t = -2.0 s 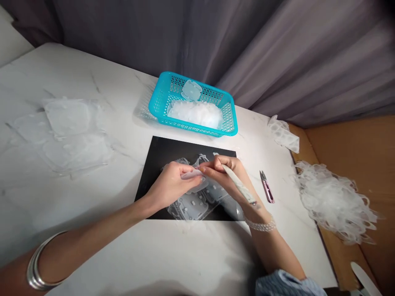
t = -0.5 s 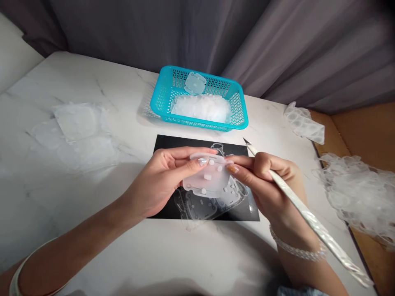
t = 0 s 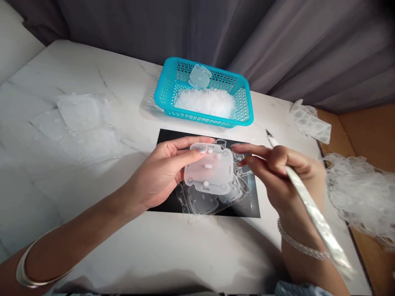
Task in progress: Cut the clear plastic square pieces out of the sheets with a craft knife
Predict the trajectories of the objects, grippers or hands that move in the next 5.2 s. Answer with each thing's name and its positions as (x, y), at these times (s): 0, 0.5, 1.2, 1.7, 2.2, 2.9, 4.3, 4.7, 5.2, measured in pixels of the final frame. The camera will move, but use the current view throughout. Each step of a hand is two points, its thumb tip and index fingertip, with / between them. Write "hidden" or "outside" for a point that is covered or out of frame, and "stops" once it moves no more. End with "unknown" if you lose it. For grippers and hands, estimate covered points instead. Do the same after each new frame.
white craft knife: (305, 200) (317, 199) (317, 195) (247, 106) (259, 174) (288, 229) (232, 231) (222, 244) (249, 231)
clear plastic sheet frame: (213, 196) (213, 196) (213, 196) (213, 196) (214, 179) (210, 177) stops
clear plastic square piece: (209, 168) (227, 157) (226, 159) (224, 93) hidden hidden hidden hidden hidden
clear plastic square piece: (231, 192) (231, 192) (231, 192) (231, 192) (231, 191) (226, 188) (226, 184) (228, 186) (234, 185)
clear plastic square piece: (201, 201) (201, 201) (201, 201) (201, 201) (208, 206) hidden hidden hidden hidden
left hand: (208, 148)/(214, 140) (210, 144)/(214, 172) (213, 158)/(212, 176) (199, 142)/(206, 144) (211, 193)/(221, 185) (201, 200)/(215, 194) (201, 200)/(211, 194) (199, 201)/(210, 194) (197, 199)/(212, 193)
right hand: (244, 160)/(280, 185) (245, 158)/(286, 185) (245, 156)/(282, 178) (245, 89)/(248, 104) (254, 164)/(261, 168) (258, 199)/(239, 189) (219, 204)/(210, 194) (217, 207)/(210, 191) (240, 199)/(229, 184)

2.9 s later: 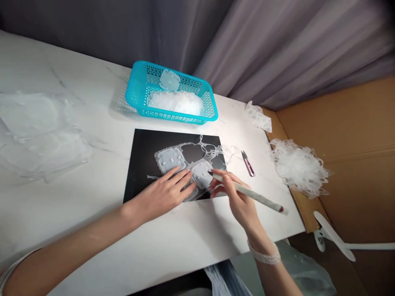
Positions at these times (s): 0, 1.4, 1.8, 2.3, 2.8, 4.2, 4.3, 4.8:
white craft knife: (247, 192) (210, 207) (204, 222) (224, 204) (294, 196) (295, 195) (295, 196) (300, 200)
clear plastic square piece: (202, 173) (202, 170) (204, 172) (207, 169) (253, 176) (240, 184) stops
left hand: (183, 190)/(194, 183) (183, 190)/(191, 183) (181, 192)/(190, 184) (179, 191)/(192, 183) (189, 189)/(194, 189) (222, 173)/(234, 167) (222, 173)/(235, 168) (221, 173)/(229, 171)
right hand: (226, 175)/(213, 172) (198, 189)/(189, 182) (197, 193)/(190, 180) (214, 181)/(205, 171) (279, 180)/(270, 173) (282, 184)/(278, 174) (282, 185)/(278, 175) (286, 189)/(280, 182)

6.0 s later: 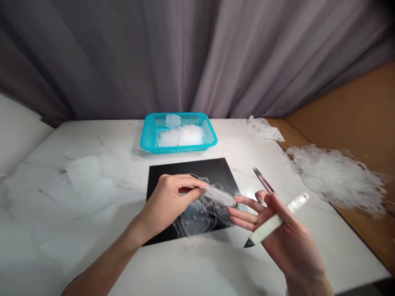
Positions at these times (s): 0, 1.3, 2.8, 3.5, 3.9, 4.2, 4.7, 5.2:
white craft knife: (276, 221) (266, 170) (210, 175) (243, 205) (244, 259) (223, 191) (201, 191) (206, 209)
clear plastic sheet frame: (199, 210) (201, 192) (193, 191) (199, 188) (193, 199) (192, 201) (191, 202) (191, 205)
clear plastic square piece: hidden (183, 189) (179, 184) (182, 180) stops
clear plastic square piece: (196, 219) (194, 214) (195, 205) (194, 204) (172, 205) (175, 205) hidden hidden
left hand: (200, 186)/(208, 184) (204, 160)/(210, 154) (198, 237)/(202, 215) (181, 221)/(183, 218) (157, 214)/(163, 214) (169, 213)/(172, 199) (180, 211)/(178, 194) (179, 211)/(177, 194)
right hand: (270, 194)/(262, 205) (254, 157)/(256, 163) (189, 169)/(185, 166) (226, 190)/(217, 184) (226, 231)/(211, 210) (200, 185)/(192, 178) (180, 191)/(175, 191) (185, 199)/(177, 198)

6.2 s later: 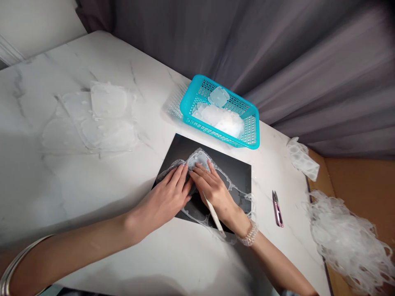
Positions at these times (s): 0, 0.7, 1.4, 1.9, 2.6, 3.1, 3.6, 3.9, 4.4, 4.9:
white craft knife: (213, 212) (292, 195) (205, 178) (233, 156) (239, 161) (253, 182) (256, 158) (256, 160) (255, 147) (243, 208)
clear plastic sheet frame: (204, 192) (208, 196) (213, 205) (213, 193) (214, 202) (214, 202) (214, 202) (214, 202) (215, 196) (216, 192)
clear plastic square piece: (199, 160) (234, 166) (195, 179) (190, 174) (195, 182) (199, 176) (211, 174) (211, 170) hidden hidden
clear plastic square piece: hidden hidden (197, 195) (197, 195) hidden hidden hidden hidden (189, 178) (197, 170)
left hand: (189, 195)/(190, 174) (206, 178)/(212, 176) (206, 184)/(208, 185) (199, 164)/(200, 163) (200, 172)/(204, 163) (195, 162)/(201, 165) (197, 170)/(199, 181) (196, 166)/(197, 175) (189, 205)/(192, 191) (194, 191)/(197, 174)
right hand: (195, 183)/(184, 175) (258, 174)/(253, 171) (205, 174)/(204, 178) (229, 158)/(230, 164) (211, 172)/(207, 171) (214, 178)/(214, 181) (225, 168)/(230, 177) (228, 167)/(229, 172) (241, 145)/(235, 150) (242, 204)/(243, 206)

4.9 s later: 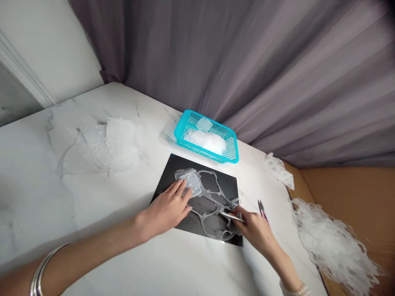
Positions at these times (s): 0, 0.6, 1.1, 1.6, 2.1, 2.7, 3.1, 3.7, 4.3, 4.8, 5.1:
white craft knife: (233, 217) (266, 198) (231, 213) (224, 217) (228, 224) (227, 219) (227, 224) (220, 229) (287, 193) (279, 220) (304, 258)
clear plastic sheet frame: (207, 200) (219, 200) (218, 188) (219, 189) (220, 190) (222, 189) (221, 190) (223, 191) (227, 200) (229, 211) (229, 210)
clear plastic square piece: (191, 183) (206, 189) (206, 186) (205, 187) (206, 186) (207, 186) (205, 186) (206, 185) (249, 180) (225, 188) (203, 198)
left hand: (188, 203)/(191, 187) (194, 210)/(199, 194) (194, 211)/(200, 196) (193, 210)/(198, 196) (192, 210)/(199, 197) (200, 214)/(203, 199) (199, 217)/(201, 199) (198, 214)/(199, 197) (196, 217)/(202, 197) (206, 185)/(214, 194) (209, 195)/(212, 196)
right hand: (233, 213)/(233, 216) (267, 185)/(243, 192) (210, 201)/(203, 199) (207, 203)/(200, 200) (208, 206)/(201, 201) (208, 204)/(206, 200) (208, 207)/(204, 203) (205, 206)/(199, 197) (258, 179)/(256, 176) (240, 199)/(228, 190) (252, 207)/(222, 205)

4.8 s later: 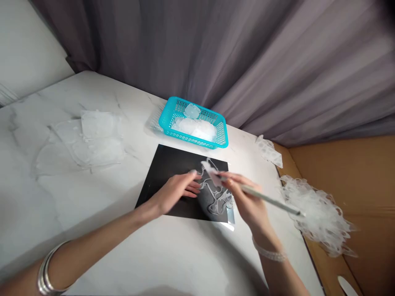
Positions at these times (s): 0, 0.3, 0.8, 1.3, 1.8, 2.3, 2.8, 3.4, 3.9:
white craft knife: (262, 197) (282, 227) (209, 167) (220, 163) (227, 164) (228, 162) (226, 163) (237, 172) (237, 170)
clear plastic sheet frame: (215, 193) (216, 192) (212, 193) (215, 186) (213, 184) (210, 185) (213, 188) stops
clear plastic square piece: (212, 173) (192, 184) (189, 185) (182, 176) (185, 181) (187, 180) (188, 179) (193, 177) (193, 176)
left hand: (194, 172)/(204, 180) (197, 181)/(201, 182) (198, 186)/(192, 195) (190, 170)/(191, 169) (192, 173)/(195, 166) (191, 172)/(195, 166) (188, 168)/(194, 165) (179, 172)/(183, 155) (180, 172)/(183, 153)
right hand: (226, 181)/(216, 174) (236, 187)/(210, 189) (196, 177)/(197, 184) (215, 164)/(215, 165) (200, 175)/(196, 175) (201, 172)/(199, 173) (201, 173)/(200, 174) (216, 177)/(204, 179) (216, 174)/(205, 178)

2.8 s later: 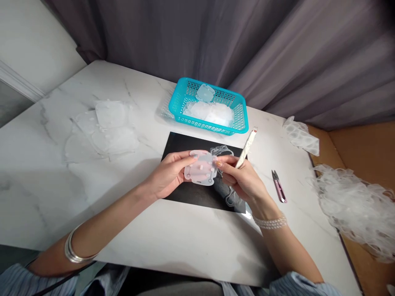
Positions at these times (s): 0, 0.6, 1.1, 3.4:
white craft knife: (246, 150) (260, 161) (260, 158) outside
clear plastic sheet frame: (227, 179) (227, 179) (227, 179) outside
left hand: (200, 156)/(207, 153) (191, 160)/(195, 143) (192, 161)/(195, 140) unknown
right hand: (216, 161)/(214, 162) (232, 166)/(219, 168) (233, 163)/(220, 167) outside

